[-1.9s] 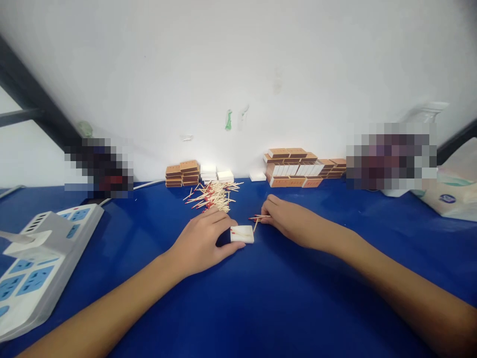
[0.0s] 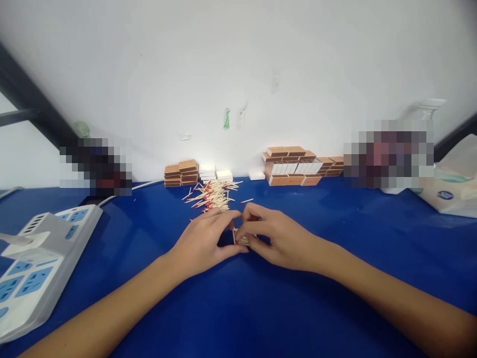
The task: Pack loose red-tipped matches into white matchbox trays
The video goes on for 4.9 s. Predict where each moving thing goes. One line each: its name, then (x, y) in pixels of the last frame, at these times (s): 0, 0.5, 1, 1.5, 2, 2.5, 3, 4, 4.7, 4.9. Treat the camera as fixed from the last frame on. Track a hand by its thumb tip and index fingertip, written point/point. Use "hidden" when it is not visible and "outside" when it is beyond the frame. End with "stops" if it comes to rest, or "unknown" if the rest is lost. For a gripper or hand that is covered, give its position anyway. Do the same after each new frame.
single red-tipped match: hidden hidden (248, 219) (248, 219) (248, 219) (248, 219) (248, 219) (248, 220) (244, 217) (241, 227)
right hand: (247, 238)/(242, 246) (249, 233)/(240, 238) (251, 233)/(254, 238) (247, 238)/(256, 243) (248, 235)/(256, 241) (246, 231)/(253, 237) (261, 224)/(257, 224) (250, 218)/(252, 223) (246, 212)/(245, 215) (242, 222)/(242, 225)

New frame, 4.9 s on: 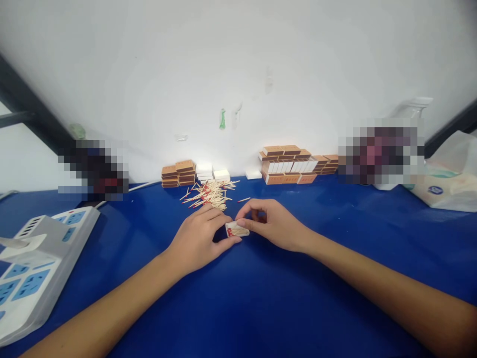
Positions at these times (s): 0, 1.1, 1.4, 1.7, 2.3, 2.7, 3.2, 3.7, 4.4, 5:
white matchbox tray: (237, 230) (235, 230) (235, 230) (237, 230) (237, 231) (239, 233) (242, 236) (243, 234) (237, 242) (250, 265)
single red-tipped match: (244, 199) (241, 223) (238, 226) hidden hidden hidden hidden hidden hidden hidden
left hand: (239, 238)/(234, 226) (240, 238)/(235, 224) (241, 239)/(236, 226) (240, 239)/(236, 225) (241, 239)/(237, 226) (243, 242)/(239, 228) (244, 244)/(242, 230) (229, 216)/(219, 206) (238, 256)/(231, 241) (245, 278)/(239, 264)
right hand: (239, 221)/(239, 225) (242, 223)/(243, 227) (241, 225)/(244, 228) (238, 224)/(240, 227) (243, 227)/(244, 231) (244, 231)/(246, 233) (244, 235)/(249, 236) (241, 227)/(250, 231) (239, 219)/(241, 224) (207, 218)/(214, 213)

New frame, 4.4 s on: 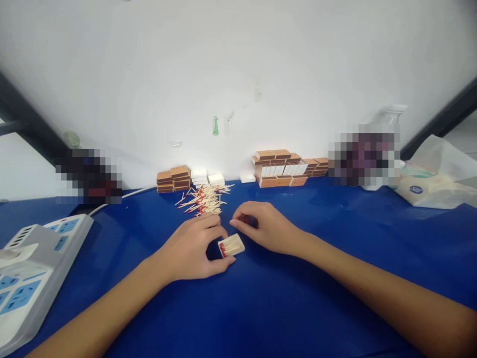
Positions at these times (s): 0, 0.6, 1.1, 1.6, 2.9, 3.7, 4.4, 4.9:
white matchbox tray: (232, 246) (244, 268) (243, 262) (241, 249) (241, 248) (238, 241) (236, 237) (232, 232)
bunch of red-tipped matches: hidden (204, 218) (221, 221) (238, 220) (242, 219) (239, 218) stops
left hand: (232, 260)/(226, 245) (239, 281)/(234, 267) (239, 276)/(233, 264) (240, 262)/(236, 246) (238, 259)/(234, 242) (236, 252)/(231, 238) (233, 247)/(229, 236) (231, 240)/(225, 230)
right hand: (233, 223)/(235, 227) (202, 223)/(209, 218) (225, 226)/(232, 224) (247, 224)/(251, 221) (253, 223)/(255, 218) (247, 219)/(252, 222) (248, 214)/(252, 215) (246, 214)/(248, 216)

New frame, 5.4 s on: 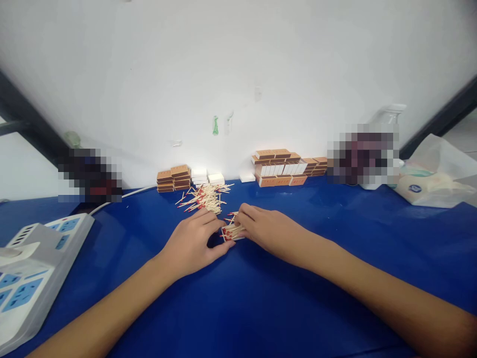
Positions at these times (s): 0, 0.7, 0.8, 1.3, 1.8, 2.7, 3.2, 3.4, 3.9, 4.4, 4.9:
bunch of red-tipped matches: (233, 230) (234, 230) (234, 230) (233, 231) (231, 233) (233, 236) (234, 238) stops
left hand: (232, 241)/(226, 230) (219, 237)/(221, 238) (220, 236)/(222, 238) (225, 236)/(225, 237) (231, 240)/(229, 230) (234, 244)/(231, 233) (235, 247)/(233, 236) stops
right hand: (249, 227)/(242, 225) (247, 228)/(251, 231) (246, 229)/(250, 232) (243, 230)/(244, 232) (240, 231)/(241, 233) (241, 231)/(241, 234) (240, 234)/(242, 239) (239, 235)/(240, 240) (238, 237)/(242, 240) stops

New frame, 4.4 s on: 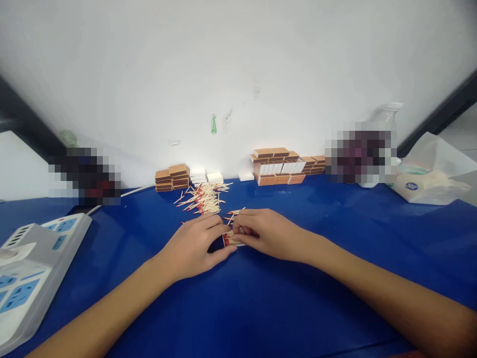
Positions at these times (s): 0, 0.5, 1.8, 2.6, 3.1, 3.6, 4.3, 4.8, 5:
right hand: (235, 237)/(240, 240) (236, 237)/(241, 241) (242, 223)/(249, 227) (240, 235)/(242, 237) (239, 236)/(243, 238) (243, 218)/(245, 220) (242, 219)/(247, 220) (246, 219)/(250, 222) (246, 219)/(251, 221)

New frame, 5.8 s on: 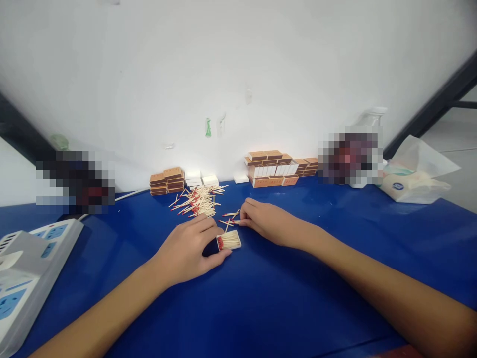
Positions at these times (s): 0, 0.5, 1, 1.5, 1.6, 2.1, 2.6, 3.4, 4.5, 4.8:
few red-tipped matches: (232, 223) (233, 223) (233, 221) (229, 238) (230, 238) (230, 241) hidden hidden hidden hidden
left hand: (229, 249)/(225, 237) (227, 247)/(223, 237) (224, 239)/(219, 231) (230, 247)/(225, 239) (230, 248)/(226, 239) (230, 250)/(227, 239) (231, 252)/(228, 241) (229, 247)/(226, 236) stops
right hand: (240, 220)/(244, 224) (242, 223)/(248, 226) (241, 219)/(245, 223) (235, 236)/(235, 238) (233, 238)/(233, 239) (232, 239)/(234, 239) (233, 225)/(238, 227) (237, 221)/(238, 226) (230, 234)/(231, 234) (229, 236)/(232, 235)

